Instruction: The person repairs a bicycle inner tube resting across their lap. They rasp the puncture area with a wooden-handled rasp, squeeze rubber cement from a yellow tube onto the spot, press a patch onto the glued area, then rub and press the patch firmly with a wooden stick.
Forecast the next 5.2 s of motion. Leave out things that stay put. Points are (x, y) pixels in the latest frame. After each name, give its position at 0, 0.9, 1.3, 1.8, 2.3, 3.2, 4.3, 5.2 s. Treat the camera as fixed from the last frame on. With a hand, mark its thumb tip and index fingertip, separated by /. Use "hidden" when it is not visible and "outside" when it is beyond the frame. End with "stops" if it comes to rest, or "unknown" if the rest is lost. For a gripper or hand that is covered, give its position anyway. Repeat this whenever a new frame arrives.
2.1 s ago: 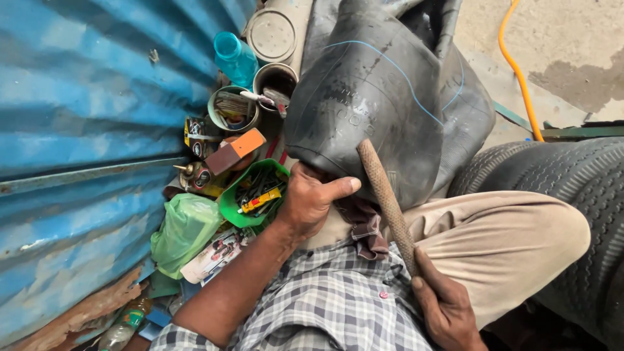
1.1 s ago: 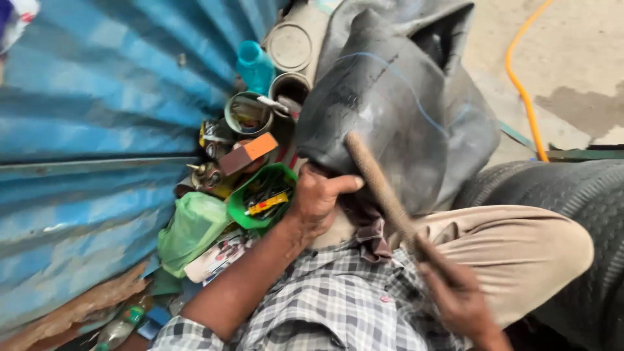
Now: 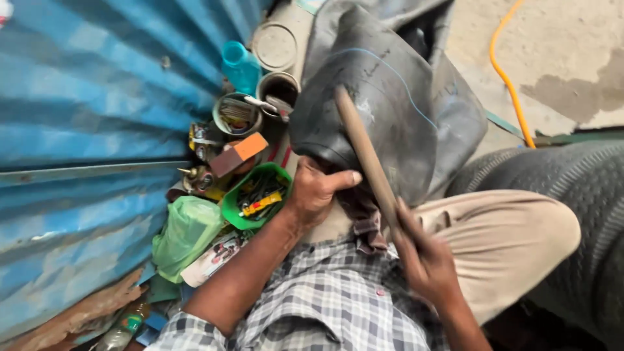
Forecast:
long metal rasp: (369, 159) (380, 187) (414, 99) (430, 125) (443, 115) (382, 83) (396, 87) (355, 118)
left hand: (358, 179)/(357, 152) (356, 178)/(354, 151) (359, 173)/(355, 145) (359, 172)/(350, 130) (363, 175)/(358, 135) (361, 177)/(359, 134) (359, 176)/(356, 141) (358, 179)/(354, 143)
right hand: (401, 229)/(400, 200) (416, 246)/(420, 215) (415, 194)/(422, 162) (430, 209)/(436, 178) (429, 203)/(434, 173) (404, 177)/(411, 145) (413, 179)/(418, 148) (388, 199)/(392, 168)

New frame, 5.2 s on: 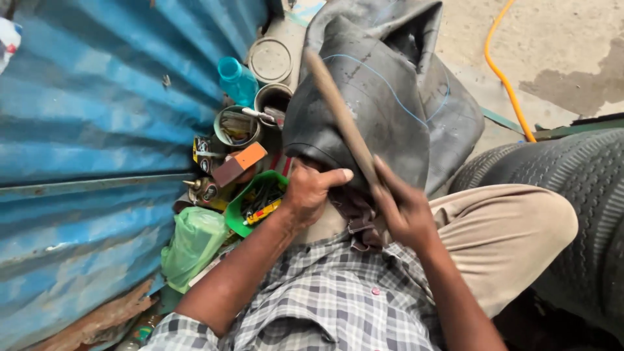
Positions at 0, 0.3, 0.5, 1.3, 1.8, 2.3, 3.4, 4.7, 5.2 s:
long metal rasp: (342, 119) (386, 154) (332, 110) (419, 137) (410, 134) (426, 127) (391, 181) (322, 80) (323, 101)
left hand: (348, 176)/(342, 142) (345, 175)/(338, 143) (348, 178)/(342, 144) (353, 176)/(349, 143) (358, 178)/(354, 149) (355, 178)/(348, 142) (355, 175)/(356, 168) (346, 173)/(345, 163) (343, 174)/(344, 163)
right hand: (381, 195)/(382, 164) (413, 214)/(413, 185) (379, 184)/(378, 154) (417, 222)/(422, 195) (416, 213)/(421, 184) (416, 222)/(423, 194) (423, 241)/(424, 216) (370, 163)/(374, 130) (369, 172)/(372, 140)

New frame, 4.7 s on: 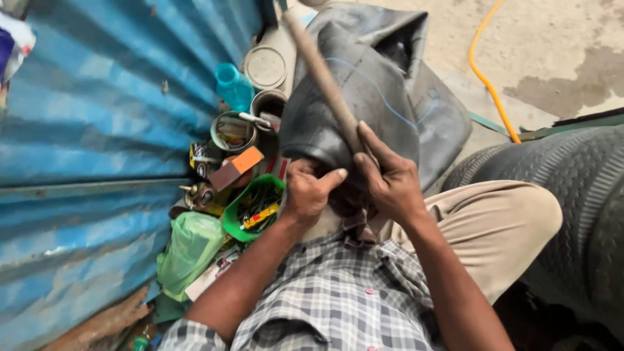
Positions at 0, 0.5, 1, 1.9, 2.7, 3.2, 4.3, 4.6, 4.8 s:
long metal rasp: (324, 82) (324, 102) (338, 95) (415, 100) (369, 176) (376, 183) (360, 166) (389, 97) (365, 190)
left hand: (344, 172)/(343, 162) (341, 173)/(342, 163) (344, 174)/(345, 164) (344, 174)/(344, 167) (346, 175)/(343, 156) (347, 173)/(346, 167) (350, 173)/(344, 173) (344, 173)/(346, 159) (345, 173)/(343, 147)
right hand: (368, 163)/(372, 132) (366, 172)/(370, 142) (372, 167)/(375, 137) (402, 190)/(406, 162) (402, 224)/(400, 199) (420, 221)/(418, 194) (405, 217)/(408, 190) (403, 191)/(408, 162) (390, 247)/(391, 221)

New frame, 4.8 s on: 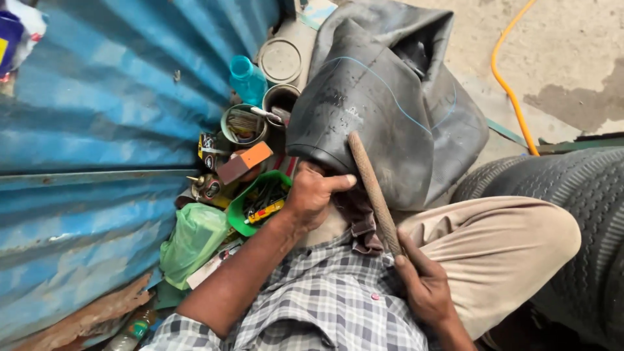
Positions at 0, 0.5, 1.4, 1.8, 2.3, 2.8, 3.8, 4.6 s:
long metal rasp: (375, 195) (377, 193) (414, 101) (330, 89) (320, 99) (349, 132) (369, 161) (343, 82)
left hand: (354, 180)/(352, 154) (354, 180)/(351, 150) (353, 182)/(351, 148) (352, 182)/(353, 153) (352, 184)/(353, 158) (351, 177)/(347, 152) (354, 176)/(352, 165) (350, 173)/(350, 167)
right hand: (402, 254)/(402, 227) (414, 239)/(418, 212) (412, 190)/(415, 162) (384, 167)/(383, 139) (382, 162)/(378, 132) (392, 196)/(388, 167) (416, 207)/(411, 180) (379, 150)/(382, 119)

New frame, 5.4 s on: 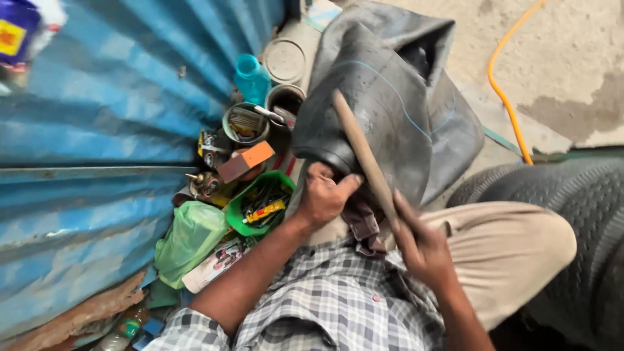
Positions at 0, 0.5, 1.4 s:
long metal rasp: (366, 158) (382, 175) (429, 81)
left hand: (358, 176)/(356, 171) (357, 175)/(355, 160) (369, 182)/(367, 161)
right hand: (399, 215)/(399, 186) (408, 231)/(408, 206) (426, 167)/(430, 138)

